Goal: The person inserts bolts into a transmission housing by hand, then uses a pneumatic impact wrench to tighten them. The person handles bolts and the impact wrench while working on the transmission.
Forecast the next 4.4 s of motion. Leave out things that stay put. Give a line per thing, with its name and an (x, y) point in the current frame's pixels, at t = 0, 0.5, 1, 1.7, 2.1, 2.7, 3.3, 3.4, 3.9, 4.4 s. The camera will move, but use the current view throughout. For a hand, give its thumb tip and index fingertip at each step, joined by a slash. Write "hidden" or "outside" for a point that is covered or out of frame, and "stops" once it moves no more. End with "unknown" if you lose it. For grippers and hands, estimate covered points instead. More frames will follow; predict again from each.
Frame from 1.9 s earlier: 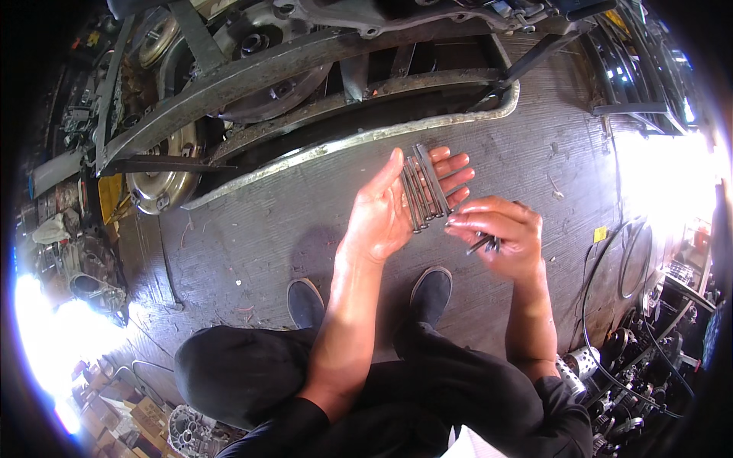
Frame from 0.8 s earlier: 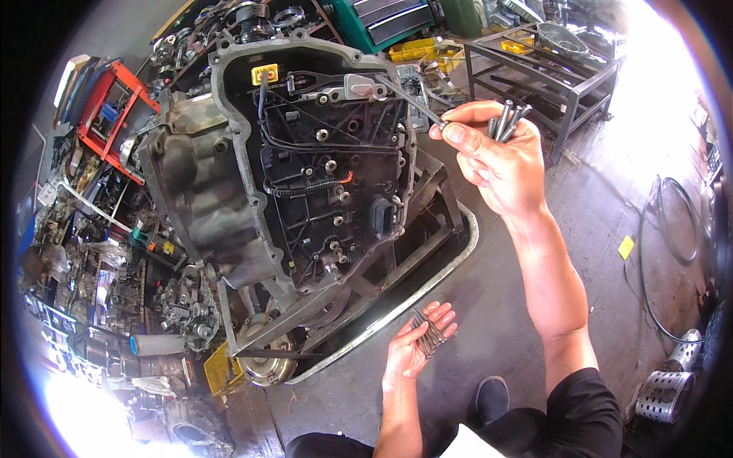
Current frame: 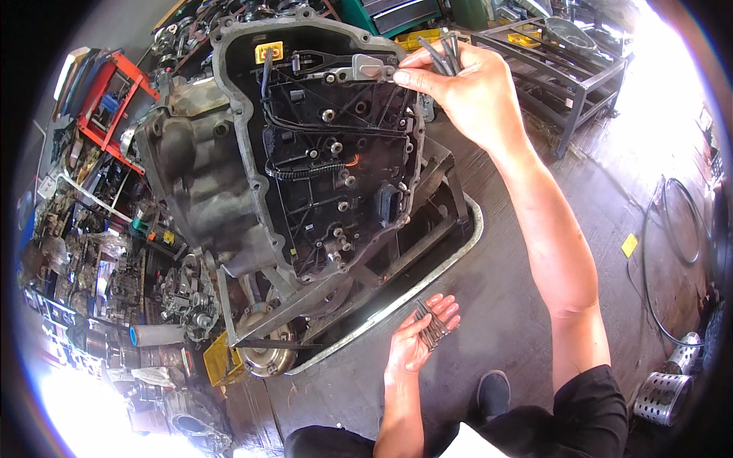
bunch of long steel bolts: (432, 327) (434, 326) (412, 323) (416, 325) (414, 327) (418, 326) (419, 327) (420, 327) (415, 328) (405, 327)
small bunch of steel bolts: (444, 55) (440, 64) (436, 325) (556, 132) (502, 101) (442, 92) (394, 88) (395, 86) (445, 210) (439, 330)
long steel bolt: hidden hidden hidden (422, 85) (380, 79) (348, 76) (342, 74) (341, 75) (341, 75) hidden
right hand: (403, 77)/(415, 68) (405, 64)/(420, 74) (449, 330)/(425, 318) (482, 118)/(479, 93) (432, 99)/(429, 73) (386, 79)/(379, 61) (366, 79)/(351, 66) (361, 80)/(358, 68) (396, 201)/(389, 190) (435, 330)/(423, 327)

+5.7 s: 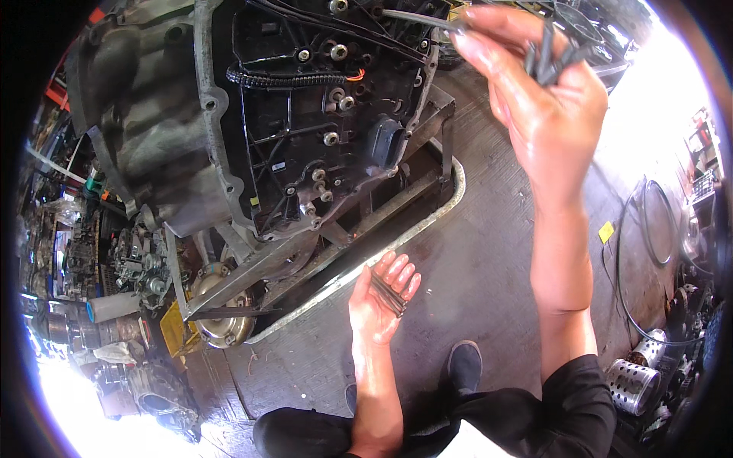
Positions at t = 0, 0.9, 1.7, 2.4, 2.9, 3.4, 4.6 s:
bunch of long steel bolts: (388, 294) (390, 294) (415, 299) (412, 297) (400, 295) stops
small bunch of steel bolts: (550, 60) (462, 34) (432, 278) (439, 257) (430, 298) (434, 306) (438, 312)
long steel bolt: (421, 19) (391, 11) hidden hidden hidden hidden hidden
left hand: (361, 268)/(390, 256) (364, 268)/(394, 256) (405, 274)/(423, 260) (402, 276)/(410, 258) (384, 273)/(393, 260) (380, 273)/(403, 252) (374, 271)/(407, 254)
right hand: (478, 40)/(476, 18) (414, 12)/(414, 3) (431, 276)/(419, 270) (434, 269)/(427, 250) (418, 311)/(412, 290) (420, 315)/(417, 305) (427, 315)/(416, 307)

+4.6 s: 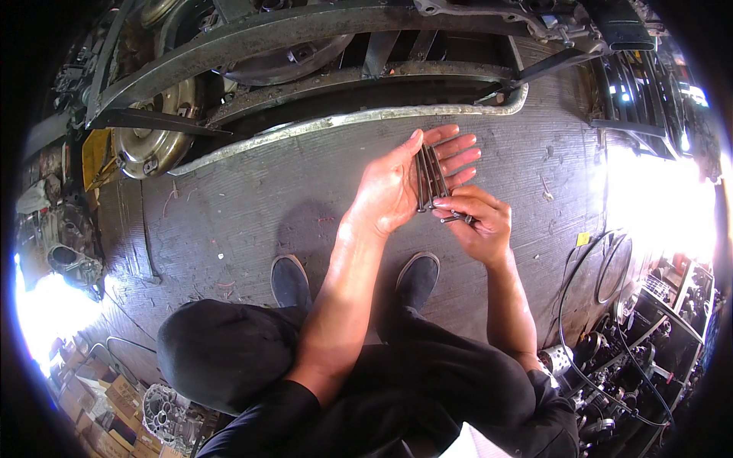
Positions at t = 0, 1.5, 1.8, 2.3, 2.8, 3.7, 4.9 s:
bunch of long steel bolts: (429, 179) (429, 183) (429, 184) (430, 184) (437, 192) (431, 180) (429, 178)
small bunch of steel bolts: (459, 218) (473, 218) (471, 217) (498, 180) (481, 167) (470, 185) (476, 185)
left hand: (414, 126)/(457, 130) (433, 147)/(455, 134) (434, 151)/(457, 137) (438, 151)/(457, 140) (444, 160)/(460, 150) (437, 148)/(447, 125) (430, 144)/(443, 127)
right hand: (439, 214)/(439, 199) (447, 215)/(458, 202) (446, 215)/(454, 200) (498, 186)/(482, 172) (472, 167)/(470, 146) (454, 187)/(462, 189) (459, 189)/(459, 201)

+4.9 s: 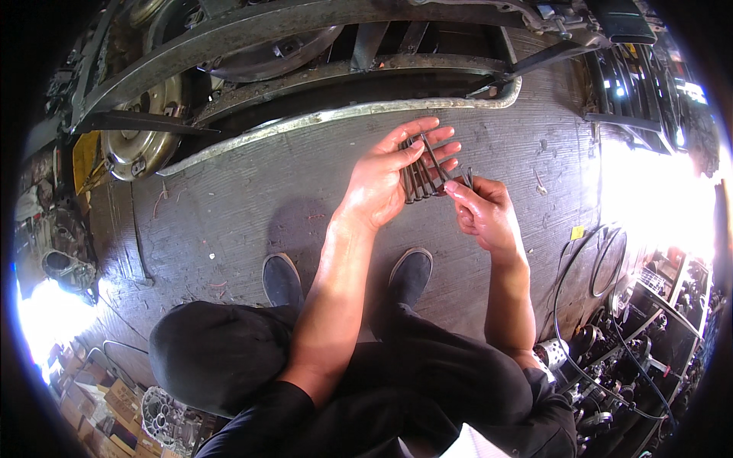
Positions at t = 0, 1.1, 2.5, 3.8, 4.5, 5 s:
bunch of long steel bolts: (420, 173) (405, 181) (411, 175) (414, 174) (418, 182) (421, 178)
small bunch of steel bolts: (468, 180) (490, 180) (466, 199) (476, 205) (482, 185) (488, 192)
left hand: (421, 139)/(435, 121) (400, 142)/(415, 129) (419, 145)/(437, 117) (418, 180)/(437, 109) (430, 168)/(444, 124) (429, 163)/(439, 128)
right hand: (451, 184)/(451, 196) (481, 198)/(464, 176) (439, 197)/(447, 176) (447, 201)/(460, 183) (457, 185)/(472, 171) (456, 194)/(467, 181)

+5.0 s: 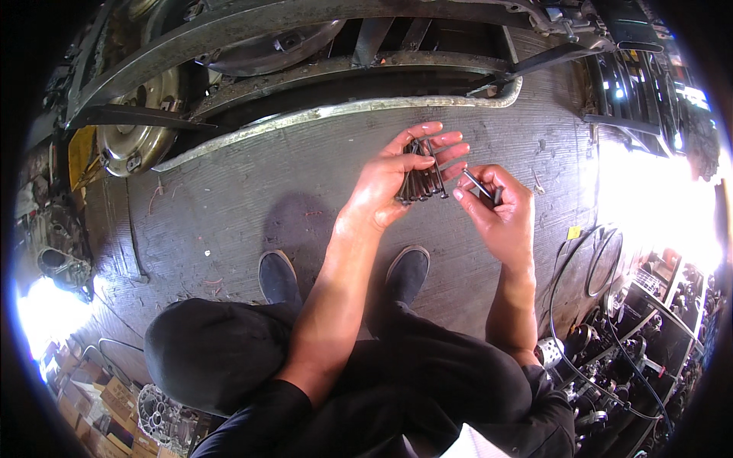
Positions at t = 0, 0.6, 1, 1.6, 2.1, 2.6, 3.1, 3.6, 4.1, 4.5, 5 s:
bunch of long steel bolts: (421, 176) (419, 177) (421, 178) (423, 178) (423, 178) (427, 186) (387, 182) (394, 177) stops
left hand: (430, 161)/(440, 127) (432, 163)/(443, 122) (433, 161)/(443, 127) (435, 158)/(442, 130) (436, 159)/(444, 129) (436, 164)/(443, 142) (401, 151)/(401, 138) (406, 150)/(405, 138) (411, 152)/(411, 139) stops
right hand: (456, 193)/(468, 180) (452, 195)/(459, 185) (471, 182)/(477, 166) (454, 196)/(459, 175) (454, 198)/(457, 180) (477, 184)/(473, 159) (455, 189)/(458, 175) (651, 104)/(665, 100) unknown

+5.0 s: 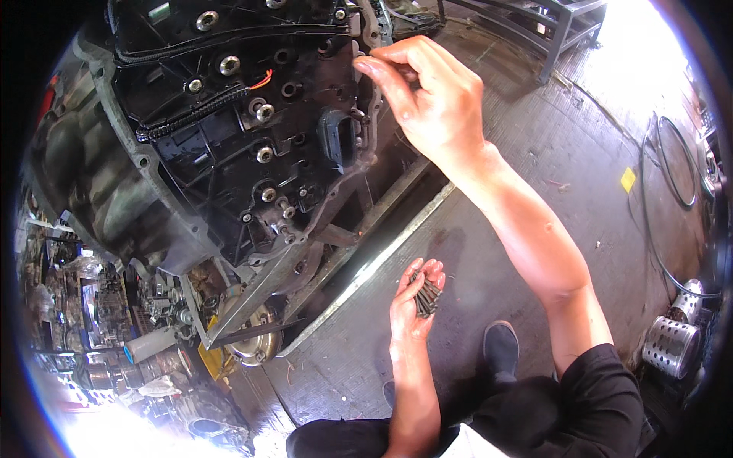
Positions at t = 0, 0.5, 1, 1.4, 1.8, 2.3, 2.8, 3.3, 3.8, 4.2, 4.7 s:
bunch of long steel bolts: (426, 297) (425, 296) (425, 296) (427, 298) (406, 298) (403, 299) (407, 299) stops
long steel bolt: hidden hidden hidden hidden hidden (357, 225) (337, 207) (338, 197) (334, 206) (325, 198) (310, 199)
left hand: (419, 274)/(418, 260) (419, 274)/(417, 260) (420, 275)/(418, 261) (420, 275)/(418, 261) (389, 274)/(384, 255) (382, 276)/(381, 259) (390, 275)/(387, 256) stops
right hand: (368, 62)/(379, 59) (372, 132)/(372, 118) (360, 133)/(368, 117) (351, 113)/(377, 127) (418, 294)/(413, 280) (391, 261)/(384, 247) (377, 243)/(366, 231) (376, 225)/(363, 207) (366, 236)/(354, 222) (340, 213)/(344, 201) (317, 200)/(334, 196)

